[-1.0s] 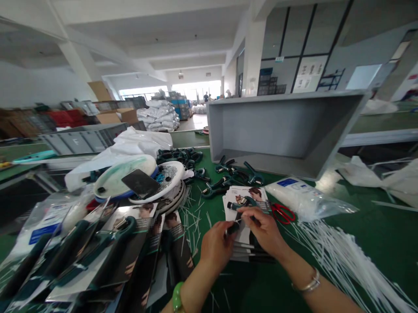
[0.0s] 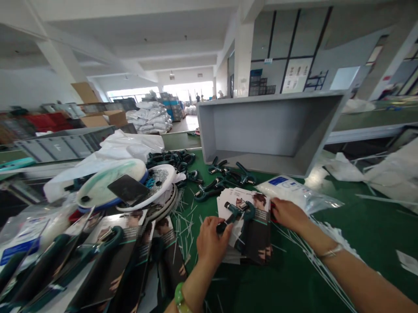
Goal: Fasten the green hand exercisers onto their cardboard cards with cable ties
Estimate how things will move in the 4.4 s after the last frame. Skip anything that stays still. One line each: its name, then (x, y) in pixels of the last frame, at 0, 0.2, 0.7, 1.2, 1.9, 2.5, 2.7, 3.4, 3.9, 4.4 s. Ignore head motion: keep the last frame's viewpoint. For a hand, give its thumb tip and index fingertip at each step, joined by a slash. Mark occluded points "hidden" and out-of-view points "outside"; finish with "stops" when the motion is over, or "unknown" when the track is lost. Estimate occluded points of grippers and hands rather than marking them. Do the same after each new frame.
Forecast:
green hand exerciser: (242, 217) (244, 215) (244, 214) (245, 212) (242, 215) (239, 216) (240, 218) (159, 226) (87, 234) (87, 234)
printed cardboard card: (251, 229) (252, 227) (250, 226) (249, 226) (247, 226) (244, 228) (242, 232) (160, 237) (91, 241) (91, 241)
red scissors: (272, 213) (270, 211) (266, 230) (257, 227) (264, 235) (247, 225) (242, 232) (274, 206) (269, 203) (269, 203)
printed cardboard card: hidden hidden hidden hidden hidden hidden hidden (247, 221) (247, 222) (231, 216)
left hand: (228, 225)/(224, 220) (240, 227)/(239, 226) (234, 217)/(234, 224) (239, 220)/(239, 225) (228, 224)/(223, 223) (229, 226)/(226, 223) (227, 227)/(224, 220) unknown
right hand: (274, 208)/(272, 207) (272, 214)/(268, 207) (279, 236)/(262, 219) (269, 224)/(254, 214) (265, 249)/(260, 238) (251, 240)/(246, 228) (254, 246)/(248, 235) (267, 205)/(267, 202) (271, 191)/(270, 194) unknown

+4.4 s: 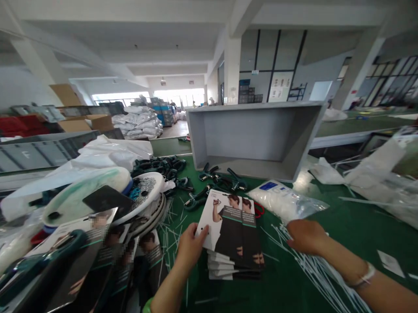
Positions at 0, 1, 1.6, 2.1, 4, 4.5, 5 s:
printed cardboard card: (222, 224) (232, 234) (228, 233) (228, 231) (211, 240) (206, 239) (232, 237)
white cable tie: hidden (259, 216) (243, 236) (241, 231) (207, 227) (203, 230) hidden
left hand: (209, 226)/(205, 231) (226, 236)/(217, 220) (223, 229)/(211, 218) (225, 231)/(215, 219) (209, 238)/(214, 234) (205, 241)/(207, 235) (216, 236)/(216, 222)

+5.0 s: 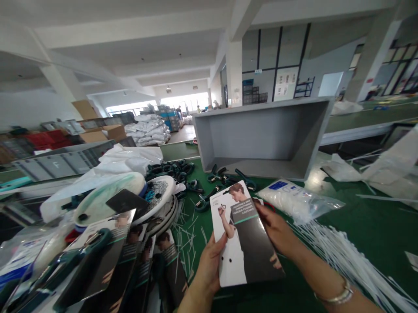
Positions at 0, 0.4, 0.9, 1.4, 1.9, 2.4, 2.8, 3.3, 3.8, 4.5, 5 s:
printed cardboard card: (243, 235) (243, 232) (238, 231) (240, 232) (239, 229) (237, 227) (238, 227) (240, 228) (239, 227) stops
white cable tie: hidden hidden hidden (285, 219) (272, 231) hidden hidden hidden hidden hidden hidden
white cable tie: hidden hidden hidden hidden hidden hidden (275, 209) (296, 218) (245, 227) (249, 238) (246, 238)
left hand: (228, 234)/(227, 221) (236, 228)/(231, 217) (218, 218)/(212, 212) (224, 242)/(216, 235) (227, 241)/(220, 236) (226, 241)/(218, 229) (226, 243)/(218, 229) (229, 244)/(221, 230) (226, 243)/(221, 232) (221, 240)/(219, 230) (225, 234)/(225, 234)
right hand: (256, 208)/(251, 202) (238, 213)/(237, 215) (281, 224)/(279, 222) (283, 210)/(283, 214) (271, 207)/(272, 209) (295, 209)/(292, 207) (289, 217)/(287, 220) (291, 210)/(293, 219) (257, 238)/(257, 243) (273, 234)/(266, 240) (257, 241)/(247, 238)

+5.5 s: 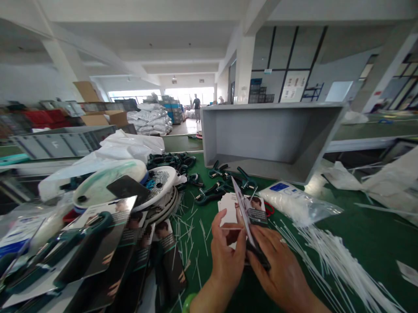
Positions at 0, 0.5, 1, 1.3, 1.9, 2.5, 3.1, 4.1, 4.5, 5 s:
printed cardboard card: (247, 222) (255, 212) (248, 211) (238, 215) (243, 227) (244, 228) (243, 227) (247, 233) stops
green hand exerciser: (210, 193) (210, 193) (210, 193) (210, 193) (210, 193) (210, 171) (248, 188) (244, 222) (247, 216) (249, 217)
white cable tie: (233, 229) (241, 226) (250, 224) (254, 222) (250, 241) (250, 242) (250, 241) hidden hidden hidden
left hand: (242, 231)/(226, 213) (260, 224)/(258, 232) (260, 224)/(255, 232) (242, 220)/(235, 218) (233, 236)/(235, 226) (233, 241)/(231, 222) (234, 241)/(230, 221) (228, 217)/(225, 206) (250, 203)/(250, 203) (247, 216)/(254, 214)
right hand: (253, 253)/(250, 230) (273, 234)/(266, 221) (267, 239)/(260, 224) (256, 246)/(248, 230) (218, 183)/(217, 182) (209, 173)/(207, 168) (251, 186)/(248, 194) (253, 229)/(247, 221) (253, 223)/(250, 227) (251, 216)/(251, 222)

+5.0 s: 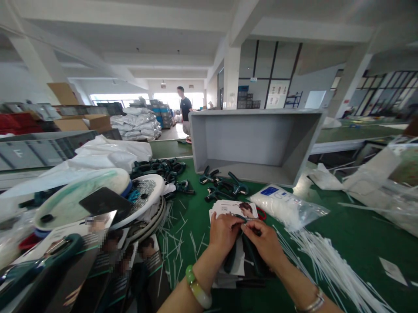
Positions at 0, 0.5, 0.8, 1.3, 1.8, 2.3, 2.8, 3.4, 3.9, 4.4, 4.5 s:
green hand exerciser: (241, 226) (241, 227) (241, 226) (241, 227) (238, 230) (235, 234) stops
white cable tie: hidden hidden hidden hidden hidden hidden (231, 257) (227, 252) stops
left hand: (239, 224)/(246, 222) (238, 226)/(246, 224) (238, 226)/(246, 224) (244, 229)/(246, 229) (244, 217)/(251, 219) (229, 250)/(213, 230) (217, 252)/(218, 249) (221, 253)/(227, 251) (221, 252)/(229, 249) (227, 254)/(231, 253) (228, 254)/(232, 254)
right hand: (243, 225)/(243, 231) (243, 228)/(243, 232) (243, 228)/(243, 233) (243, 231)/(243, 233) (236, 225)/(232, 223) (240, 239)/(239, 243) (254, 265)/(249, 268) (233, 251)/(231, 252) (233, 250)/(229, 250) (233, 252)/(228, 249) (234, 252)/(229, 252)

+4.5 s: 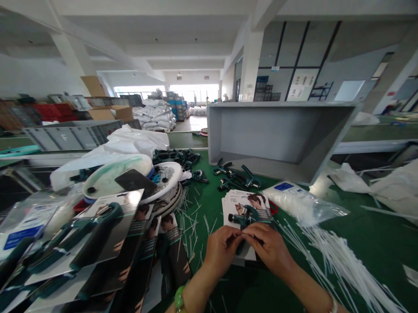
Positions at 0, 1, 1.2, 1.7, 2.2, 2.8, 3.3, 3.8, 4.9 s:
red scissors: (273, 208) (273, 208) (273, 208) (273, 208) (273, 208) hidden hidden hidden (284, 226)
printed cardboard card: (249, 230) (254, 223) (255, 226) (254, 226) (255, 227) (255, 230) (255, 230) (256, 230) (253, 225)
green hand exerciser: (248, 219) (256, 216) (258, 217) (254, 217) (256, 216) (260, 215) (262, 217) (263, 216) (252, 215)
white cable tie: (241, 233) (251, 234) (251, 233) hidden hidden hidden hidden hidden hidden
left hand: (241, 236)/(244, 236) (242, 233)/(244, 227) (245, 233)/(246, 231) (249, 231)/(244, 228) (249, 232)/(245, 230) (262, 221)/(256, 209) (257, 223)/(262, 215) (258, 219)/(260, 215) (254, 226)/(250, 227)
right hand: (247, 234)/(242, 235) (260, 240)/(258, 246) (259, 238)/(261, 246) (265, 236)/(266, 246) (257, 226)/(253, 229) (264, 231)/(260, 232) (268, 221)/(267, 228) (266, 226)/(266, 234) (281, 228)/(276, 212)

